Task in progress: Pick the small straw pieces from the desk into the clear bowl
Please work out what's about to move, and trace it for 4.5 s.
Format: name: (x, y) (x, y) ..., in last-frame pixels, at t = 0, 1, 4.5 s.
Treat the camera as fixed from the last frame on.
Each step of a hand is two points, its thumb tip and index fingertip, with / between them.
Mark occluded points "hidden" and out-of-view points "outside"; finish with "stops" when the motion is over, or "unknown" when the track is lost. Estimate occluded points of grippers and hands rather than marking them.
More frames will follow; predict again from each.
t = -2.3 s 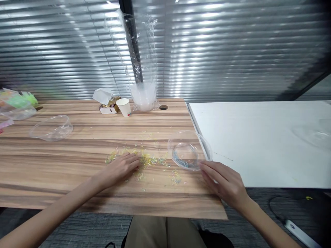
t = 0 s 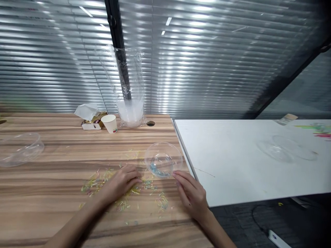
right hand: (182, 182)/(172, 175) (190, 180)/(182, 174) unknown

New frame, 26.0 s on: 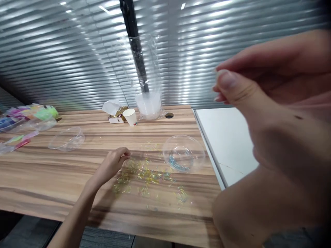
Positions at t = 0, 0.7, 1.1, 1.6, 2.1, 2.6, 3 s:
small blue straw piece: hidden hidden hidden (157, 168) (169, 146) hidden hidden
left hand: (127, 156)/(129, 159) (157, 151)/(157, 153) (149, 168)/(152, 172) (152, 164)/(155, 170) (167, 144)/(167, 147) (153, 166)/(158, 169) (154, 166)/(159, 168)

